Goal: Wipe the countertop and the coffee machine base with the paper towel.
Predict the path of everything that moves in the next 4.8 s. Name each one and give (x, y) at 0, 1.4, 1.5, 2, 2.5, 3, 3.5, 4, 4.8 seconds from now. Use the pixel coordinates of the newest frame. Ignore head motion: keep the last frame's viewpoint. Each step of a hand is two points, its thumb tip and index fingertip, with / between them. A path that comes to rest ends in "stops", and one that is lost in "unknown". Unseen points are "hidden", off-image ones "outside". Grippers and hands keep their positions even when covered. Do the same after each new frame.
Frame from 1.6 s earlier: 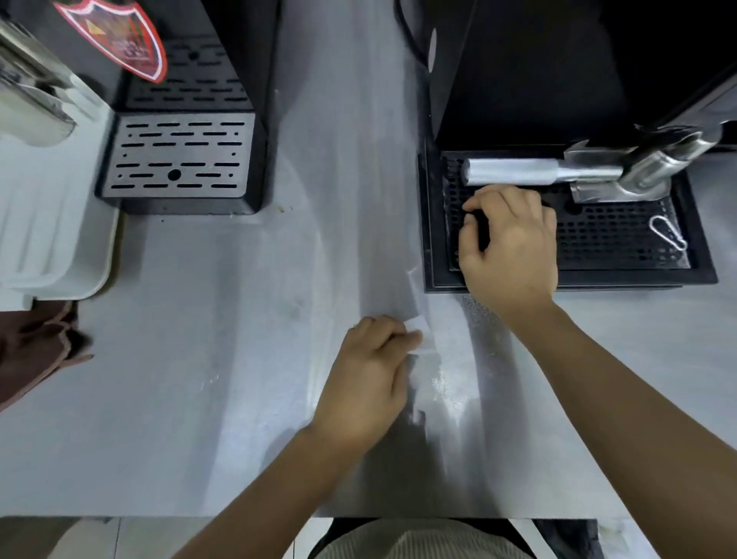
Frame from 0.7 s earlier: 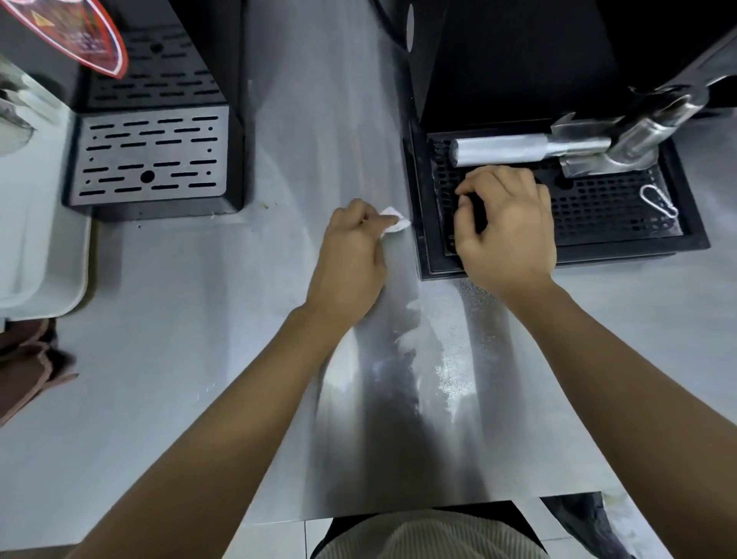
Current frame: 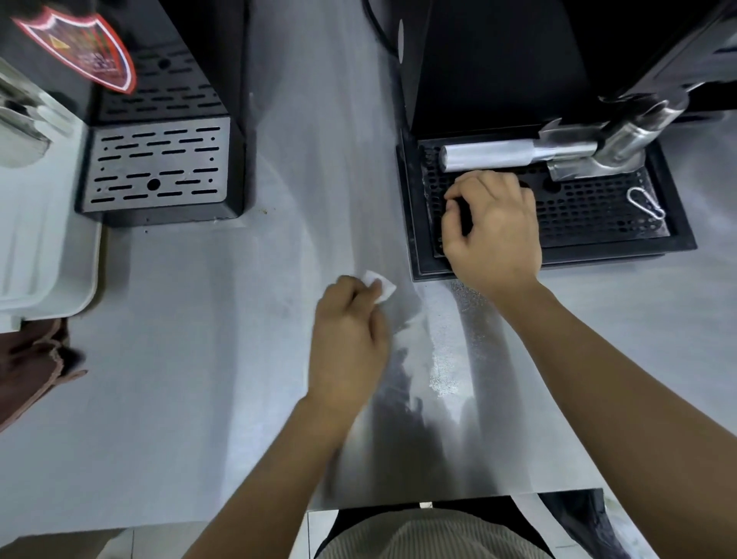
folded white paper towel: (379, 286) (362, 349) (359, 347) (359, 381) (353, 422) (372, 449) (439, 420) (472, 364) (423, 210)
left hand: (365, 307)/(377, 287) (357, 367)/(363, 340) (353, 377)/(355, 348) (356, 412)/(358, 381) (351, 452)/(353, 416) (370, 474)/(373, 441) (435, 446)/(444, 417) (465, 375)/(484, 355) (392, 221)/(420, 212)
right hand: (458, 203)/(452, 198) (495, 259)/(513, 260) (500, 253)/(514, 260) (505, 250)/(497, 250) (509, 249)/(499, 248) (510, 250)/(500, 249) (509, 248)/(516, 248) (564, 220)/(550, 238) (601, 274)/(586, 284)

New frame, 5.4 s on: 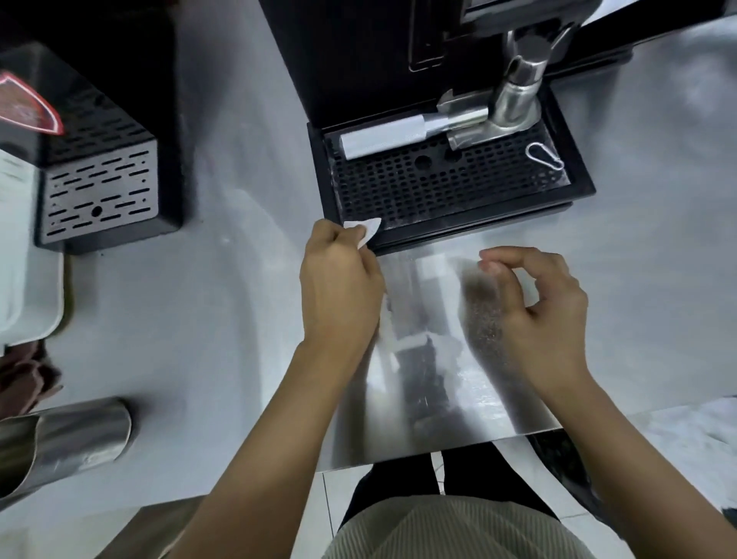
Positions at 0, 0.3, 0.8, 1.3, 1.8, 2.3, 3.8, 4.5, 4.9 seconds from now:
folded white paper towel: (365, 229) (439, 212) (523, 177) (591, 161) (617, 225) (529, 195) (405, 323) (202, 234) (257, 248)
left hand: (350, 249)/(360, 223) (429, 231)/(433, 206) (514, 185)/(525, 175) (585, 164)/(601, 151) (588, 225)/(613, 225) (506, 213)/(527, 191) (392, 345)/(404, 319) (201, 246)/(205, 241) (246, 266)/(259, 250)
right hand: (494, 263)/(481, 256) (536, 267)/(539, 257) (644, 254)/(612, 285) (672, 245)/(637, 277) (667, 224)/(635, 259) (632, 231)/(607, 267) (429, 244)/(417, 226) (362, 257)/(346, 241) (363, 254)/(348, 236)

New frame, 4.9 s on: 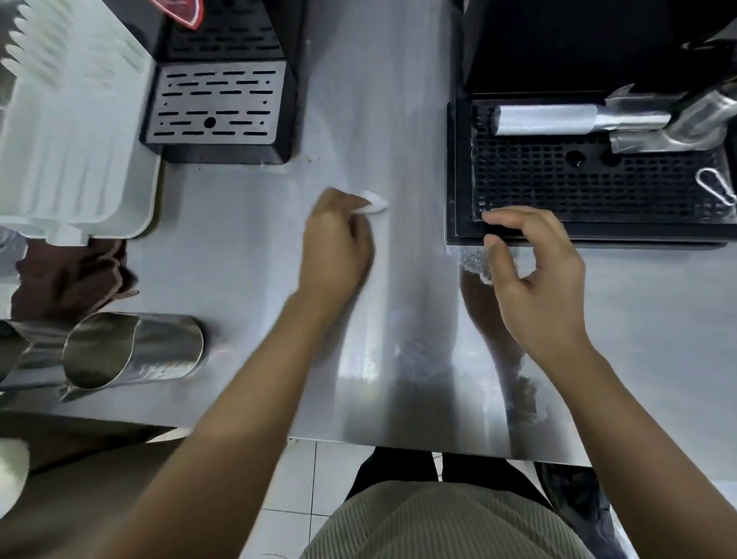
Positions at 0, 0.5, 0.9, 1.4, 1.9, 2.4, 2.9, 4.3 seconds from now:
folded white paper towel: (370, 204) (359, 246) (300, 241) (357, 264) (468, 305) (438, 257) (497, 254) (575, 258)
left hand: (353, 219)/(370, 207) (353, 248)/(355, 252) (291, 249)/(300, 245) (352, 269)/(359, 262) (441, 322)/(463, 304) (425, 277)/(441, 261) (484, 285)/(495, 286) (571, 276)/(569, 270)
right hand: (496, 240)/(486, 216) (501, 236)/(490, 214) (471, 255)/(458, 235) (489, 245)/(477, 226) (532, 230)/(526, 232) (619, 243)/(607, 228) (643, 268)/(632, 247) (703, 246)/(678, 227)

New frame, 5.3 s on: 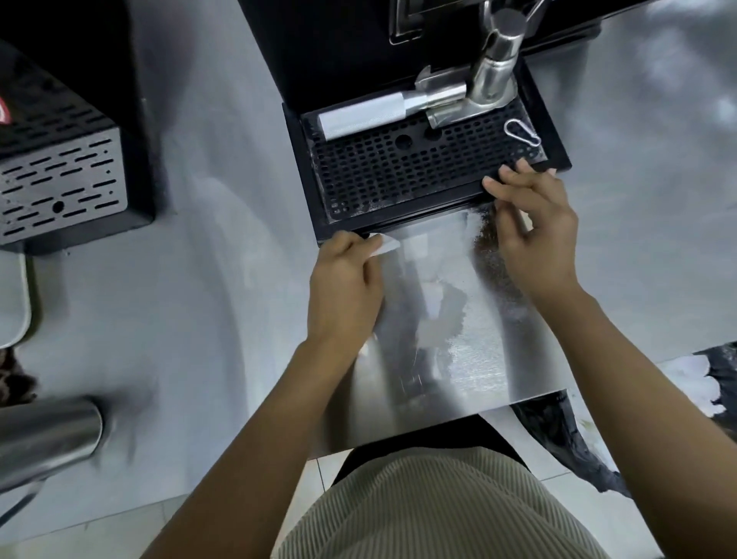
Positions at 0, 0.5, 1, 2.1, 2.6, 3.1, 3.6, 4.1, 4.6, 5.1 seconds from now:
folded white paper towel: (382, 244) (410, 248) (421, 238) (388, 281) (374, 312) (342, 379) (490, 346) (434, 331) (409, 311) (407, 291)
left hand: (365, 255)/(380, 234) (396, 261)/(408, 241) (419, 261)/(427, 239) (382, 295)/(380, 279) (370, 333)/(364, 302) (335, 406)/(337, 369) (488, 368)/(484, 328) (433, 356)/(429, 320) (401, 338)/(399, 305) (402, 309)/(400, 278)
right hand: (509, 207)/(491, 183) (511, 207)/(490, 182) (519, 214)/(490, 182) (528, 214)/(492, 182) (527, 214)/(493, 182) (525, 218)/(492, 181) (525, 219)/(492, 182) (521, 219)/(492, 182) (562, 210)/(530, 176) (574, 210)/(540, 173)

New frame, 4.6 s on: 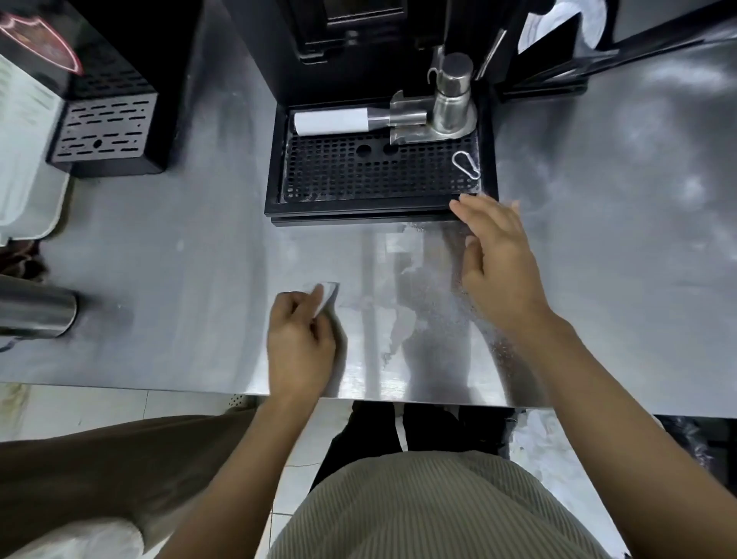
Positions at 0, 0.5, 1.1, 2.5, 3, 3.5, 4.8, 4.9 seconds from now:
folded white paper towel: (325, 295) (326, 276) (355, 241) (321, 339) (449, 308) (500, 318) (501, 250) (476, 230)
left hand: (310, 315)/(318, 287) (315, 290)/(324, 264) (344, 249)/(350, 239) (315, 362)/(322, 329) (439, 325)/(447, 292) (488, 333)/(503, 298) (488, 258)/(506, 240) (458, 242)/(475, 221)
right hand: (480, 241)/(458, 204) (493, 245)/(469, 203) (506, 239)/(489, 198) (515, 295)/(508, 244) (532, 304)/(529, 254) (565, 303)/(565, 261) (579, 321)/(576, 313) (580, 322)/(578, 313)

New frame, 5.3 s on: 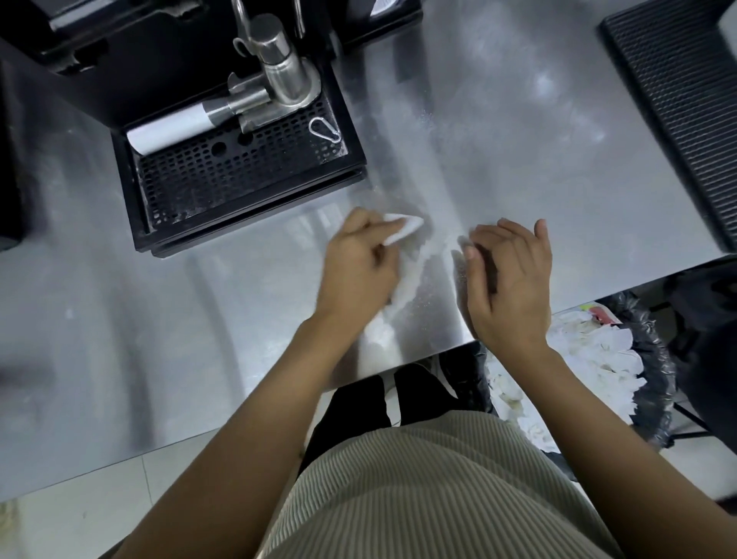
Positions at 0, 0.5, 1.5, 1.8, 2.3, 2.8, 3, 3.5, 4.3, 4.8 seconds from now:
folded white paper towel: (402, 227) (407, 278) (372, 280) (420, 303) (361, 246) (424, 221) (396, 213) (393, 187) (416, 235) (414, 296)
left hand: (389, 242)/(404, 216) (399, 299)/(408, 265) (364, 293)/(364, 286) (420, 312)/(418, 299) (363, 254)/(360, 238) (419, 230)/(422, 228) (388, 221)/(393, 218) (384, 197)/(387, 195) (409, 247)/(414, 239) (411, 296)/(412, 294)
right hand: (477, 249)/(475, 242) (480, 250)/(477, 240) (524, 237)/(518, 228) (543, 225)/(534, 218) (537, 228)/(531, 220) (540, 227)/(536, 220) (540, 227)/(535, 220) (539, 228)/(534, 223) (540, 228)/(534, 223) (602, 240)/(583, 220)

